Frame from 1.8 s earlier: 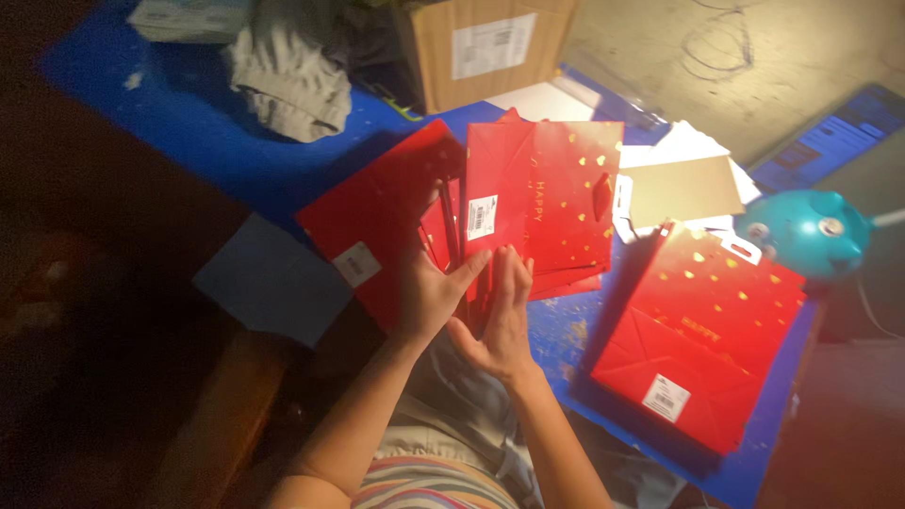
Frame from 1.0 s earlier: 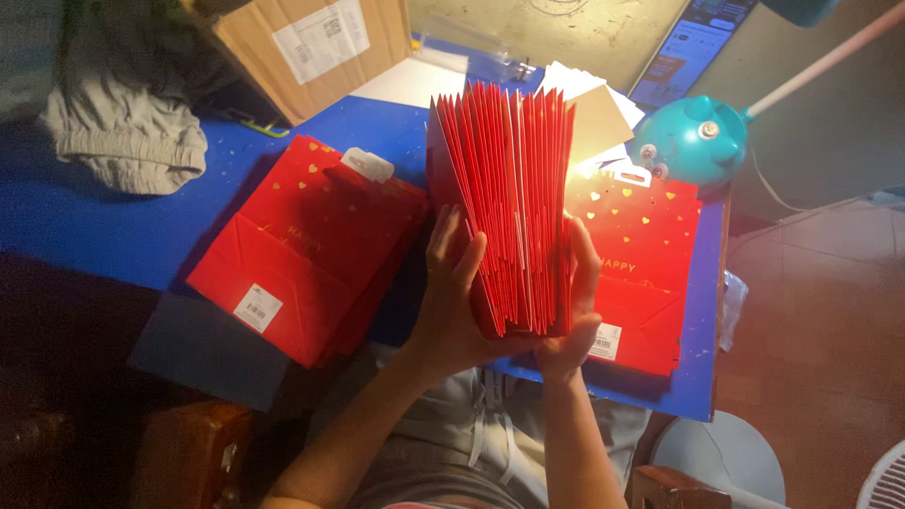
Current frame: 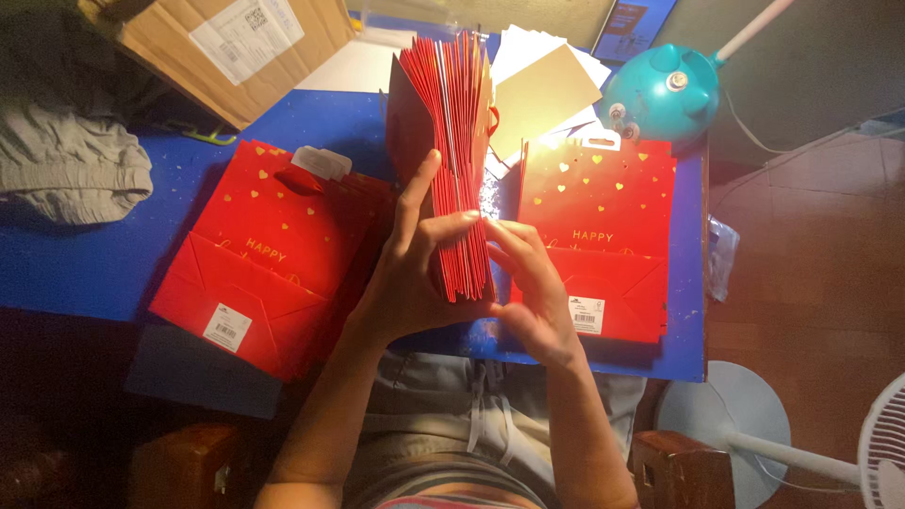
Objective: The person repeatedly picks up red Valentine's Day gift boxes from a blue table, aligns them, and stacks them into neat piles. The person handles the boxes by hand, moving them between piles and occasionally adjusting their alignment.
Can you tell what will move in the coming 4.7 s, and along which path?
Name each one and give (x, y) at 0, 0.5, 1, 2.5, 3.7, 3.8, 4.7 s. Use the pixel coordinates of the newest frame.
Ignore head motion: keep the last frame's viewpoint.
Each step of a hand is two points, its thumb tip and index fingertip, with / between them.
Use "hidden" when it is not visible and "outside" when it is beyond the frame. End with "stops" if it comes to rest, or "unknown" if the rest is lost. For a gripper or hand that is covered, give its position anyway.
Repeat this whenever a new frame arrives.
left hand: (504, 302)/(468, 211) (504, 305)/(469, 215) (507, 303)/(471, 215) (507, 303)/(478, 213) (507, 282)/(482, 213) stops
right hand: (506, 303)/(489, 222) (512, 278)/(501, 245) (500, 277)/(495, 252) (491, 284)/(508, 246) (486, 280)/(498, 253) (489, 279)/(493, 254) (486, 277)/(487, 256)

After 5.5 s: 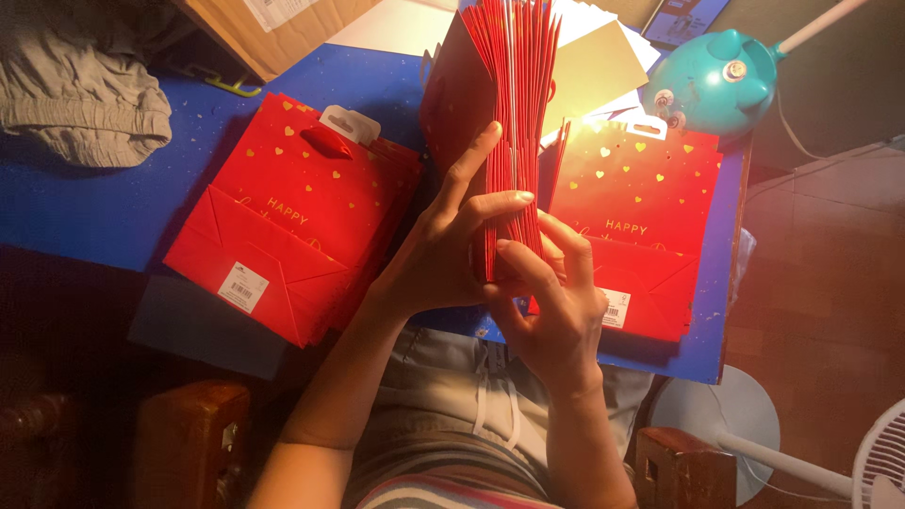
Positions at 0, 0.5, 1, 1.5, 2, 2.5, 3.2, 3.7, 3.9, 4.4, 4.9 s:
stack of red gift bags with gold hearts: (503, 136) (496, 137) (618, 207) (650, 213) (652, 222) stops
stack of red gift bags with gold hearts: (291, 219) (291, 219) (291, 219) (291, 219) (311, 215) (338, 210) (462, 133) (500, 159) (491, 155) (476, 145) (480, 145)
left hand: (531, 273)/(521, 193) (522, 250)/(488, 200) (594, 297)/(650, 266) (633, 336)/(673, 275) (283, 190)/(224, 162) (305, 206)/(259, 222) (469, 221)/(436, 138) (527, 299)/(481, 191) (531, 306)/(481, 185) (507, 308)/(476, 189) (504, 305)/(494, 221)
right hand: (481, 277)/(509, 238) (521, 253)/(552, 201) (661, 316)/(689, 279) (683, 315)/(727, 284) (357, 312)/(346, 256) (351, 327)/(360, 248) (395, 295)/(445, 205) (452, 299)/(468, 245) (458, 294)/(493, 225) (528, 309)/(512, 205) (518, 291)/(527, 211)

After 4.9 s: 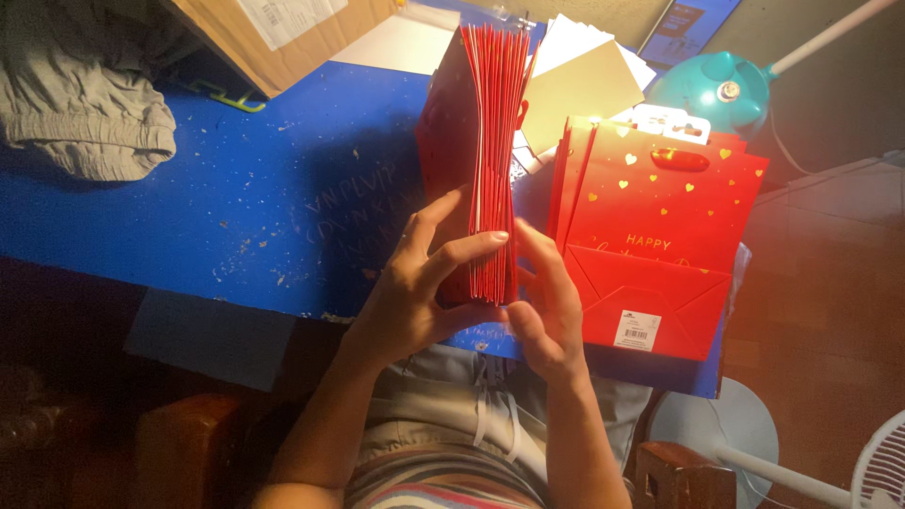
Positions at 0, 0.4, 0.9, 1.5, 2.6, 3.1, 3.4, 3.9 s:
stack of red gift bags with gold hearts: (481, 165) (477, 165) (474, 165) (472, 164) (473, 164) (472, 164) (470, 163) (450, 160)
left hand: (504, 319)/(493, 237) (503, 316)/(490, 233) (502, 317)/(490, 234) (503, 314)/(493, 233) (504, 311)/(498, 232) (504, 307)/(498, 232) (516, 319)/(486, 225) (415, 252)/(382, 192)
right hand: (518, 306)/(526, 226) (513, 303)/(519, 255) (491, 306)/(514, 254) (488, 295)/(516, 259) (480, 294)/(518, 263) (470, 298)/(515, 262) (453, 320)/(499, 260) (444, 281)/(465, 218)

